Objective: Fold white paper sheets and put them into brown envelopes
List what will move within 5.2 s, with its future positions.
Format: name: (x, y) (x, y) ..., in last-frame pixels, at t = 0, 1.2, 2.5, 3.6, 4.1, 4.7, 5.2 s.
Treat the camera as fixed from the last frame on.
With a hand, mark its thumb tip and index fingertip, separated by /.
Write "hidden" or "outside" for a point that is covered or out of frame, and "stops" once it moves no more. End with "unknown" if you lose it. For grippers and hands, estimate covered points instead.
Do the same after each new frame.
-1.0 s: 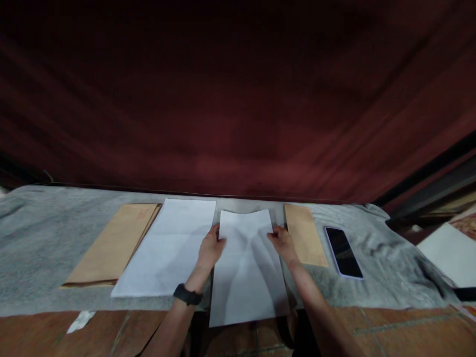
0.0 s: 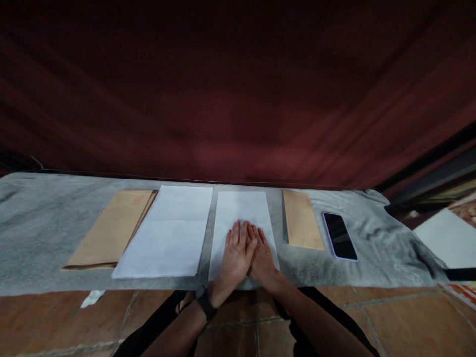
white paper sheet: (242, 233) (243, 232) (244, 230) (242, 222) stops
left hand: (250, 239)/(245, 221) (228, 279)/(248, 258) (223, 243)/(224, 246) (220, 220)/(217, 225) (218, 225)/(217, 233) (216, 226)/(214, 230) (216, 225)/(213, 229)
right hand: (243, 250)/(241, 229) (277, 257)/(263, 240) (273, 243)/(269, 250) (266, 222)/(268, 225) (266, 221)/(268, 224) (266, 221)/(270, 221) (266, 220)/(271, 219)

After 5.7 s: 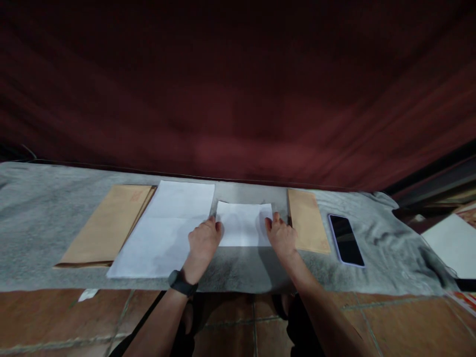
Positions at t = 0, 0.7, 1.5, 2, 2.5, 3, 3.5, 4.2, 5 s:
left hand: (217, 224)/(211, 226) (217, 223)/(213, 224) (254, 234)/(247, 217) (236, 231)/(228, 217) (243, 222)/(244, 207) (235, 221)/(227, 207) (246, 229)/(244, 214) (241, 229)/(240, 214) (241, 220)/(237, 206)
right hand: (269, 221)/(276, 217) (239, 236)/(242, 219) (245, 238)/(242, 220) (262, 227)/(266, 213) (247, 217)/(248, 206) (256, 221)/(262, 207) (252, 224)/(256, 208) (248, 229)/(250, 214) (257, 220)/(261, 207)

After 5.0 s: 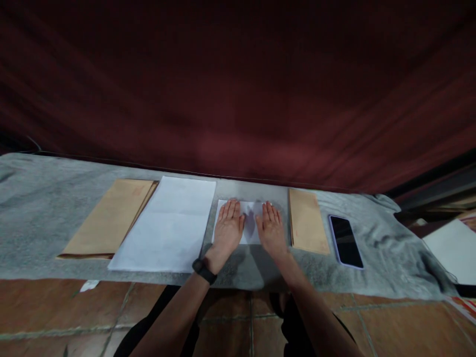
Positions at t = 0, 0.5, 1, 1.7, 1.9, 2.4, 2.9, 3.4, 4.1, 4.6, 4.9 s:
left hand: (241, 217)/(238, 204) (243, 216)/(240, 202) (233, 218)/(226, 203) (241, 237)/(236, 219) (236, 237)/(229, 221) (240, 239)/(245, 220) (242, 222)/(238, 206) (243, 216)/(239, 202) (235, 217)/(227, 204) (245, 234)/(249, 216) (242, 235)/(245, 217)
right hand: (258, 218)/(262, 206) (249, 217)/(252, 204) (261, 221)/(269, 207) (255, 240)/(262, 222) (264, 239)/(272, 223) (245, 240)/(247, 222) (258, 221)/(262, 208) (251, 217)/(258, 204) (261, 218)/(270, 205) (248, 233)/(249, 215) (249, 236)/(252, 219)

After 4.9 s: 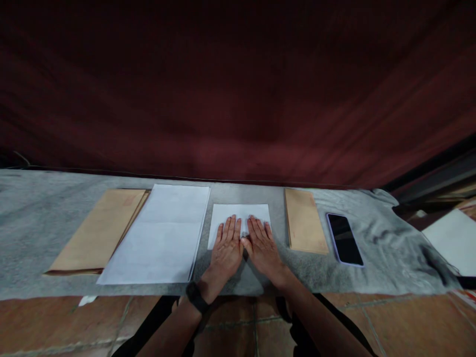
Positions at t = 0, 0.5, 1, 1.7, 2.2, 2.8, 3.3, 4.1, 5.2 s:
white paper sheet: (241, 225) (241, 226) (241, 226) (241, 225) (241, 225) (241, 225) (241, 226) (241, 225) (232, 205)
left hand: (238, 239)/(240, 220) (236, 236)/(231, 220) (240, 247)/(238, 226) (235, 250)/(227, 230) (240, 235)/(243, 217) (231, 225)/(224, 212) (242, 224)/(244, 208) (234, 221)/(226, 208) (213, 207)/(217, 202)
right hand: (245, 240)/(248, 222) (254, 240)/(260, 221) (248, 249)/(253, 226) (253, 251)/(262, 228) (244, 235)/(248, 217) (251, 228)/(261, 213) (243, 219)/(245, 207) (265, 217)/(273, 207) (257, 217)/(254, 213)

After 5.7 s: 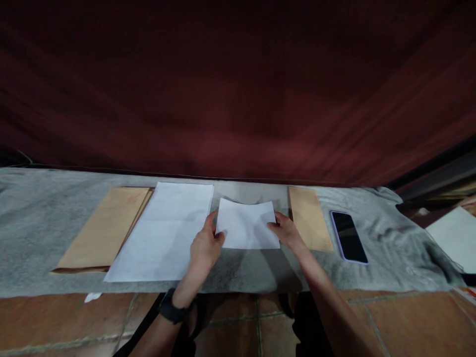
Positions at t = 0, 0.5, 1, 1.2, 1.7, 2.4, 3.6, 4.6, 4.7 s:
left hand: (222, 233)/(217, 215) (217, 237)/(217, 225) (261, 251)/(253, 226) (259, 252)/(249, 227) (251, 252)/(238, 228) (245, 255)/(240, 231) (251, 245)/(251, 224) (236, 225)/(229, 210) (235, 223)/(227, 210)
right hand: (270, 225)/(265, 217) (252, 237)/(253, 219) (247, 252)/(242, 230) (248, 253)/(243, 231) (256, 246)/(261, 224) (258, 249)/(266, 226) (249, 240)/(252, 221) (258, 224)/(268, 210) (259, 223)/(270, 209)

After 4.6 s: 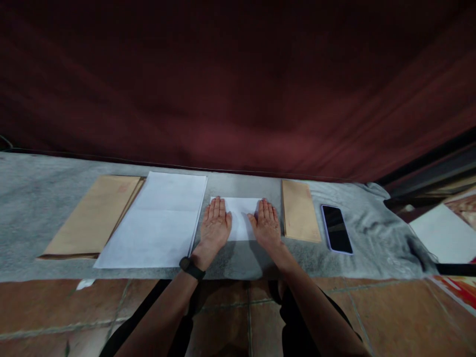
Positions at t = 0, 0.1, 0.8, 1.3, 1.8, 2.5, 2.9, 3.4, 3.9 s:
right hand: (250, 216)/(261, 202) (251, 215)/(263, 202) (246, 214)/(251, 201) (251, 215)/(258, 200) (256, 217)/(265, 203) (245, 232)/(248, 215) (253, 228)/(260, 211) (245, 231)/(247, 213) (244, 220)/(243, 206)

